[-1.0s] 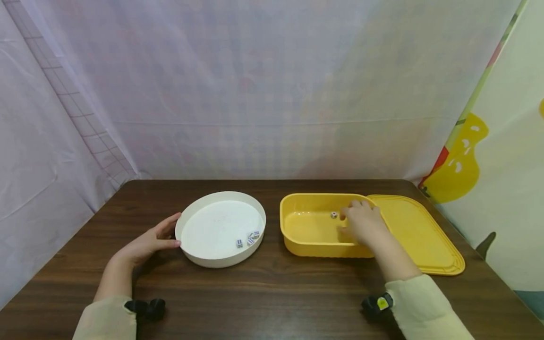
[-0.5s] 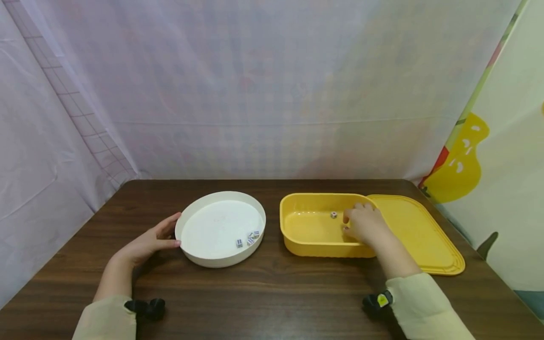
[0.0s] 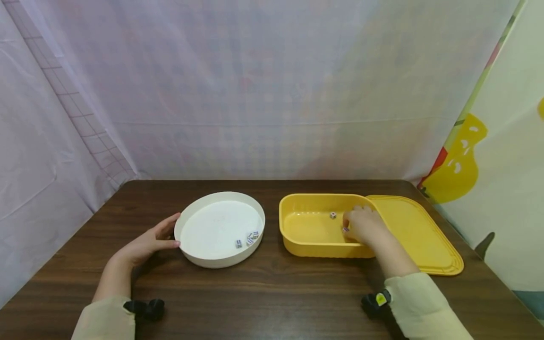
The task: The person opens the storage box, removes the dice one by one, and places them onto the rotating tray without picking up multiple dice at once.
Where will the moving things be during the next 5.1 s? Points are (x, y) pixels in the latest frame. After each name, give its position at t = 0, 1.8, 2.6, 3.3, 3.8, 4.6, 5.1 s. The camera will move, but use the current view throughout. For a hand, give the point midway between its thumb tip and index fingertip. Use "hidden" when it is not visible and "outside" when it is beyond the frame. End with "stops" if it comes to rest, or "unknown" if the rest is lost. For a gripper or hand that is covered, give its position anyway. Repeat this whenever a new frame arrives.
small white die: (346, 229) (318, 224) (299, 227) (282, 225) (270, 222) (256, 221) (255, 229)
right hand: (352, 230) (323, 224) (304, 226) (288, 225) (276, 223) (264, 219) (263, 219)

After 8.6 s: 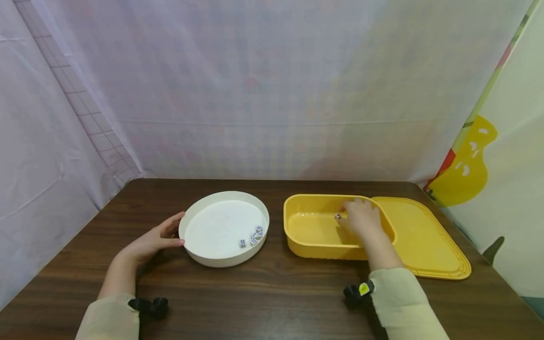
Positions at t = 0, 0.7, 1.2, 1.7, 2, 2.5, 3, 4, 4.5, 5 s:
small white die: (337, 216) (337, 216) (338, 220) (337, 224) (336, 221) (329, 215) (315, 211) (281, 218) (268, 223) (256, 229)
right hand: (344, 213) (343, 218) (343, 221) (343, 224) (342, 221) (335, 216) (322, 214) (289, 220) (277, 224) (264, 228)

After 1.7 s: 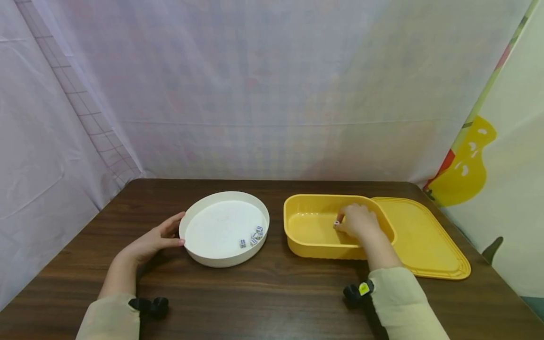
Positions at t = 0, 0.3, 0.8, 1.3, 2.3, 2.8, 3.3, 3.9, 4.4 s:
small white die: (337, 224) (336, 221) (328, 215) (314, 211) (281, 218) (268, 223) (256, 229) (245, 236) (245, 236)
right hand: (342, 224) (342, 221) (335, 216) (321, 214) (289, 220) (277, 224) (264, 228) (257, 225) unknown

